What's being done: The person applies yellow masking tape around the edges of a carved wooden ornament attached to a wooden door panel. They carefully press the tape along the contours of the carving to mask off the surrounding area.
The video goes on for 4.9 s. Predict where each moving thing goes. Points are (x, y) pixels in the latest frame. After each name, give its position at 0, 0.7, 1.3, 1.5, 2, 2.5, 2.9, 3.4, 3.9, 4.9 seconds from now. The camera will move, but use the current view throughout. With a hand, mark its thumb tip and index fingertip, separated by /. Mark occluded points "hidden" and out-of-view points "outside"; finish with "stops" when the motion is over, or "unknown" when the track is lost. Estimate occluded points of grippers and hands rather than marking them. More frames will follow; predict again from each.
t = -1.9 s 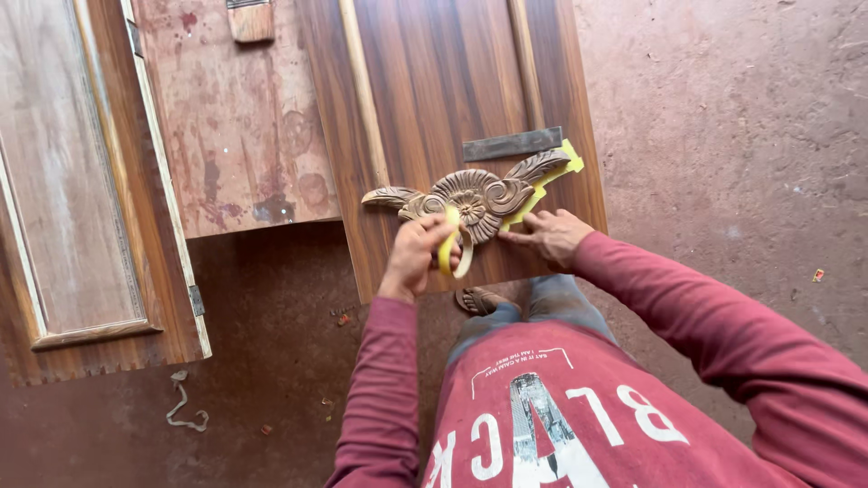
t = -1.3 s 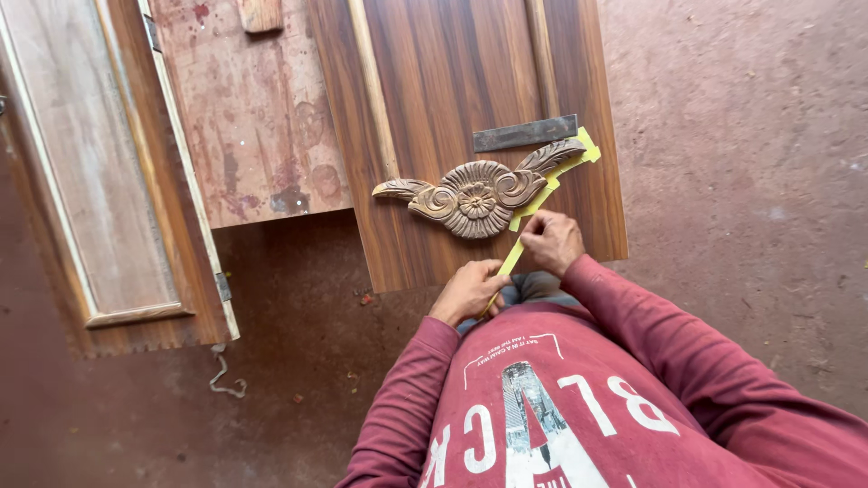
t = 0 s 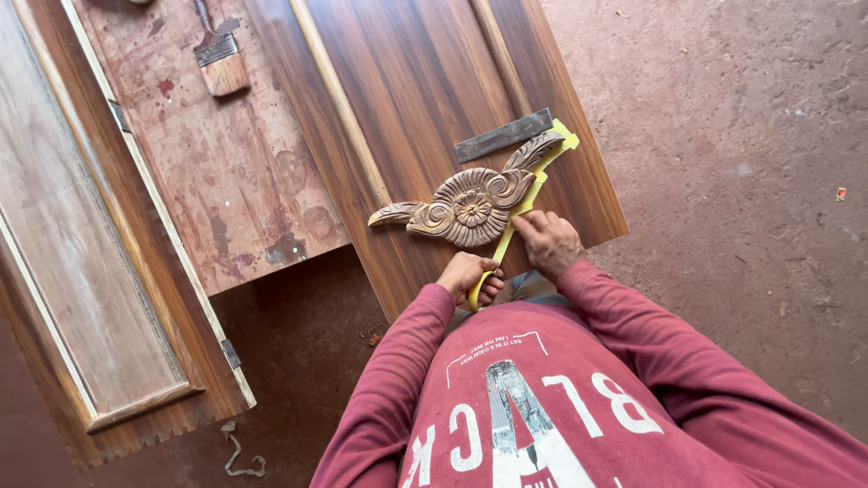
thin yellow masking tape roll: (481, 290) (484, 277) (450, 288) (465, 285) (479, 278) (484, 281) (485, 281) (484, 281) (483, 287) (442, 263)
left hand: (496, 262)/(500, 275) (488, 248)/(496, 257) (467, 272)/(472, 283) (482, 266)/(487, 275) (498, 259)/(496, 267) (500, 250)/(497, 260) (499, 248)/(497, 259) (499, 250)/(496, 263) (500, 252)/(499, 264) (448, 230)/(449, 234)
right hand: (528, 234)/(514, 215) (530, 256)/(506, 232) (533, 262)/(511, 237) (525, 256)/(512, 233) (523, 233)/(524, 238) (517, 229)/(528, 228) (516, 231)/(527, 227) (516, 230)/(525, 229) (543, 247)/(522, 225) (537, 264)/(513, 249)

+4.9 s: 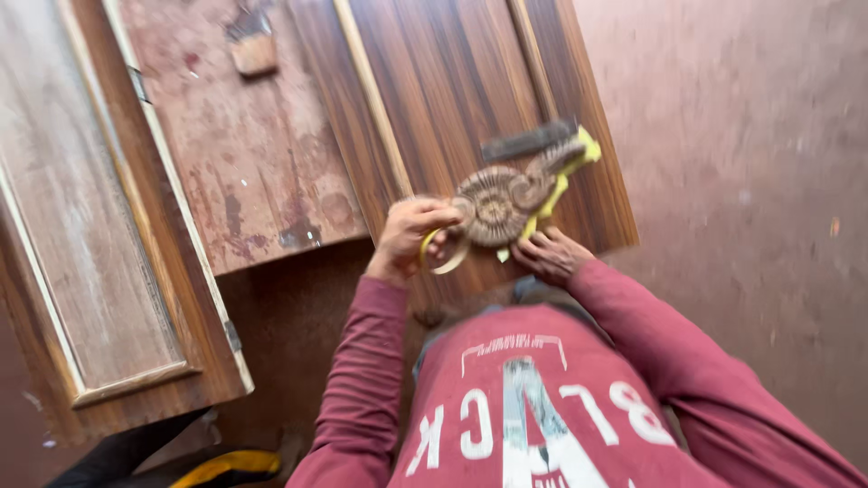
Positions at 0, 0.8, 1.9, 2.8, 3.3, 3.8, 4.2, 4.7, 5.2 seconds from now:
thin yellow masking tape roll: (442, 249) (478, 273) (571, 254) (569, 226) (568, 224) (565, 223) (561, 287) (558, 236) (537, 250)
left hand: (450, 216)/(451, 221) (457, 258)/(475, 250) (485, 264)/(484, 268) (495, 252)/(495, 256) (514, 246)/(471, 262) (516, 242)/(490, 260) (515, 238)/(485, 253) (509, 263)/(504, 253) (492, 244)/(473, 243)
right hand: (533, 260)/(511, 243) (507, 297)/(486, 258) (580, 258)/(576, 246) (584, 233)/(573, 221) (583, 233)/(570, 221) (583, 235)/(554, 224) (601, 281)/(586, 291) (588, 246)/(582, 235) (562, 258)/(551, 265)

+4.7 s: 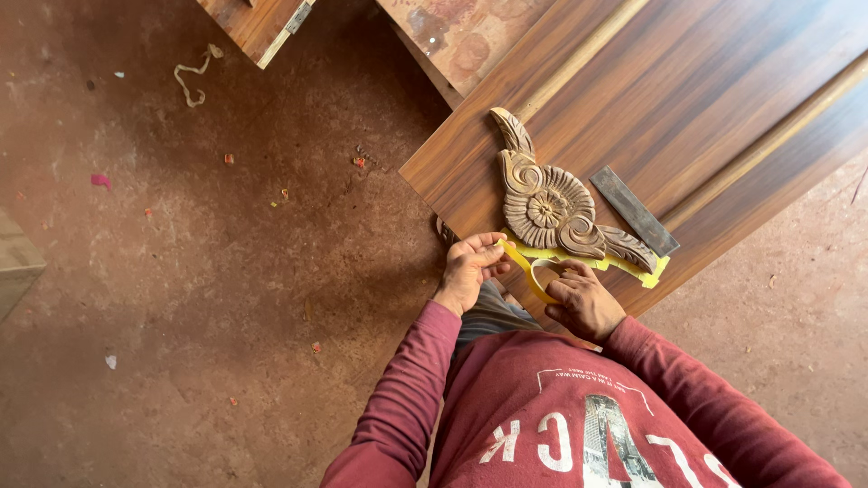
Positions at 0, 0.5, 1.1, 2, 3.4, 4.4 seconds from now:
thin yellow masking tape roll: (544, 279) (520, 267) (528, 265) (523, 260) (525, 267) (516, 276)
left hand: (498, 245)/(504, 237) (504, 223)/(497, 204) (506, 224)/(493, 203) (503, 220)/(489, 211) (490, 219)/(491, 222) (514, 211)/(509, 212)
right hand: (547, 310)/(555, 301) (523, 292)/(512, 285) (533, 286)/(522, 281) (525, 278)/(529, 271) (530, 297)/(527, 283) (513, 303)/(507, 290)

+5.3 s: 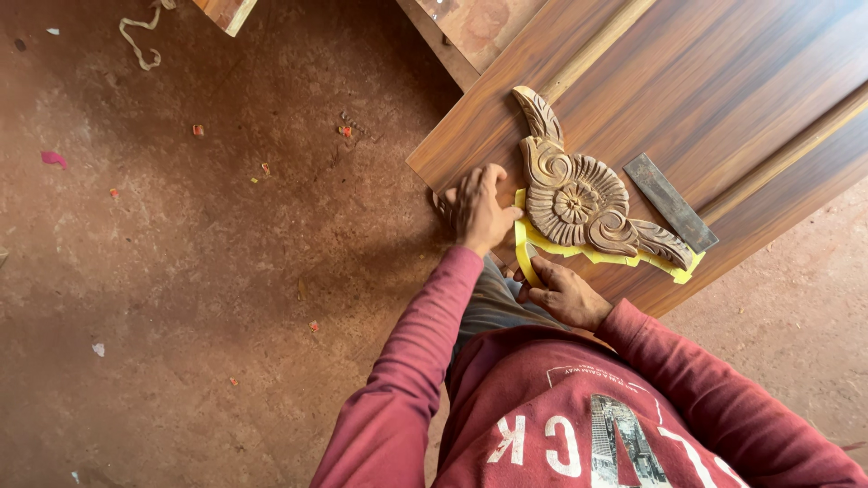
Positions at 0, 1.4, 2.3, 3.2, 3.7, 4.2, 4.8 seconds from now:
thin yellow masking tape roll: (529, 264) (539, 246) (536, 231) (537, 224) (536, 222) (533, 214) (529, 216)
left hand: (518, 210)/(502, 176) (498, 200)/(510, 215) (497, 146)/(503, 154) (512, 142)/(507, 133) (511, 143)/(506, 133) (510, 147)/(506, 167) (514, 156)/(508, 168)
right hand: (526, 292)/(515, 277) (550, 276)/(546, 277) (541, 253)/(523, 239) (537, 233)/(522, 220) (536, 231)/(522, 219) (530, 239)/(519, 219) (512, 257)/(523, 215)

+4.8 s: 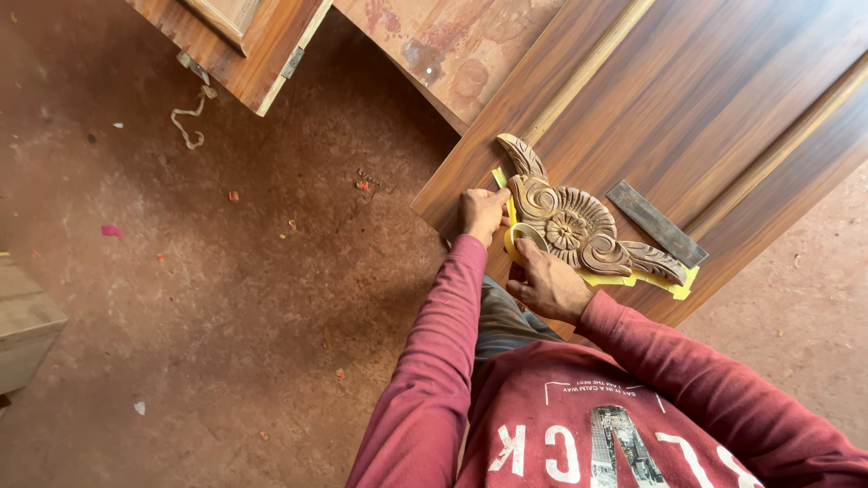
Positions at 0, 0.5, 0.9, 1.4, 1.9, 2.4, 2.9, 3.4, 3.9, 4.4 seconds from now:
thin yellow masking tape roll: (525, 244) (524, 248) (519, 247) (523, 253) (518, 251) (518, 248) (515, 249) (523, 268) (517, 261) (479, 313)
left hand: (509, 190)/(505, 201) (493, 179)/(499, 210) (511, 196)/(504, 206) (511, 198)/(499, 213) (512, 205)/(505, 217) (512, 210)/(503, 221) (511, 201)/(490, 213) (504, 197)/(484, 193) (507, 222)/(487, 222) (503, 237)/(479, 225)
right hand: (512, 285)/(519, 243) (517, 275)/(514, 251) (518, 280)/(506, 255) (524, 285)/(508, 257) (523, 289)/(506, 260) (524, 286)/(506, 256) (522, 286)/(507, 256) (517, 288)/(518, 281) (511, 276)/(516, 275) (490, 351)/(483, 333)

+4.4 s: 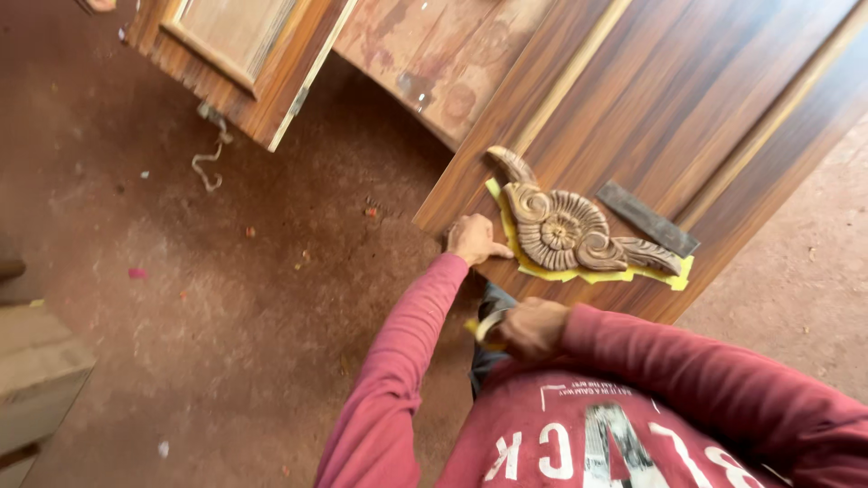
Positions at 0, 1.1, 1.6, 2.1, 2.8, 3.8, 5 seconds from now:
thin yellow masking tape roll: (491, 329) (528, 273) (442, 235) (424, 246) (458, 238) stops
left hand: (510, 254)/(486, 245) (532, 288)/(538, 268) (448, 267)/(458, 271) (458, 227)/(472, 238) (495, 228)/(491, 233) stops
right hand: (504, 366)/(497, 349) (544, 269)/(550, 256) (546, 258)/(541, 257) (486, 269)/(487, 250) (485, 275)/(514, 254) (460, 276)/(509, 236) (466, 275)/(511, 232)

